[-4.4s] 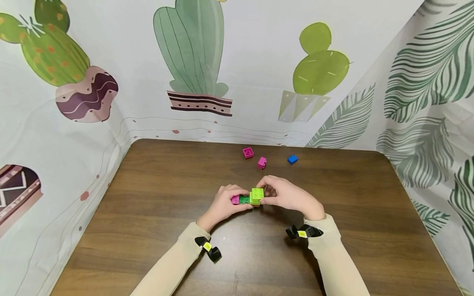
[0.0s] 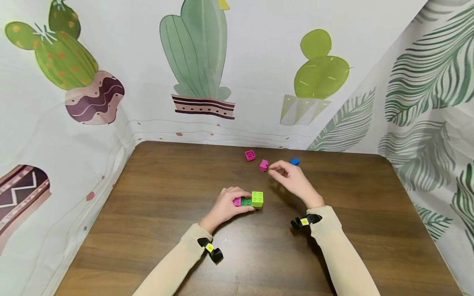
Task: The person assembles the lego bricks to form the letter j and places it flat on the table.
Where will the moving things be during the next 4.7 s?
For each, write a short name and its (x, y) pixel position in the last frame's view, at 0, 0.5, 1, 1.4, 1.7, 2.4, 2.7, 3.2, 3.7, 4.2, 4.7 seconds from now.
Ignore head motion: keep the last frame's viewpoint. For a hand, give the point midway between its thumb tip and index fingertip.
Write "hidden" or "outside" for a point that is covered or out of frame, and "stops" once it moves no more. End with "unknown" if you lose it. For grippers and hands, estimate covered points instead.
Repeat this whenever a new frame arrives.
pink lego brick: (264, 165) (264, 165) (264, 164) (265, 165) (267, 169) (272, 183) (272, 187) (272, 189) (266, 189) (262, 190) (260, 191)
right hand: (270, 171) (268, 164) (265, 166) (266, 168) (267, 172) (272, 187) (273, 191) (272, 194) (267, 192) (261, 193) (260, 193)

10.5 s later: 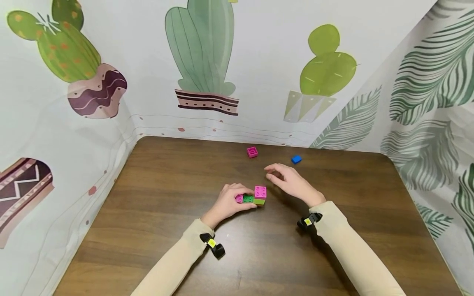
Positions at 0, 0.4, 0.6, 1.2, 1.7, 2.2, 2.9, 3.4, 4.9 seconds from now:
pink lego brick: (252, 152) (252, 152) (252, 152) (251, 152) (254, 155) (260, 161) (268, 173) (273, 180) (275, 183)
right hand: (267, 174) (263, 163) (260, 159) (253, 156) (255, 157) (259, 161) (267, 174) (273, 183) (275, 188)

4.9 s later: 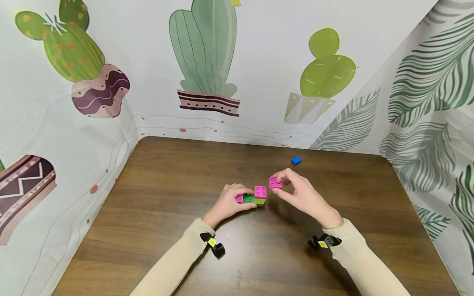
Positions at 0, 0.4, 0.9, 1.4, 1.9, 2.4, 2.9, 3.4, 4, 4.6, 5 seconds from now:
pink lego brick: (276, 183) (268, 183) (262, 185) (261, 187) (261, 188) (262, 188) (262, 189) (261, 189) (261, 189) stops
right hand: (276, 188) (269, 189) (263, 187) (261, 188) (261, 190) (261, 191) (262, 192) (260, 192) (262, 192) (262, 193) (264, 196)

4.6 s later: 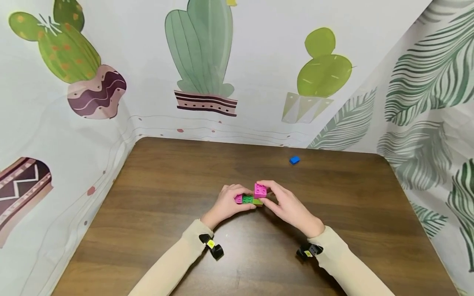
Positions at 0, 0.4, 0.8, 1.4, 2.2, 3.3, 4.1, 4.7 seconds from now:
lego assembly with green base: (249, 200) (251, 202) (253, 207) (261, 214) (262, 211) stops
lime green lego brick: (258, 201) (260, 203) (263, 207) (272, 213) (272, 201) (269, 193) stops
pink lego brick: (259, 197) (260, 199) (264, 204) (274, 209) (273, 194) (268, 187) stops
pink lego brick: (261, 189) (262, 192) (265, 196) (275, 202) (274, 186) (268, 181) stops
left hand: (255, 202) (255, 202) (249, 206) (256, 214) (258, 212) (256, 209) (257, 208) (251, 207)
right hand: (260, 193) (262, 196) (265, 200) (275, 206) (275, 189) (271, 183) (274, 183) (291, 171)

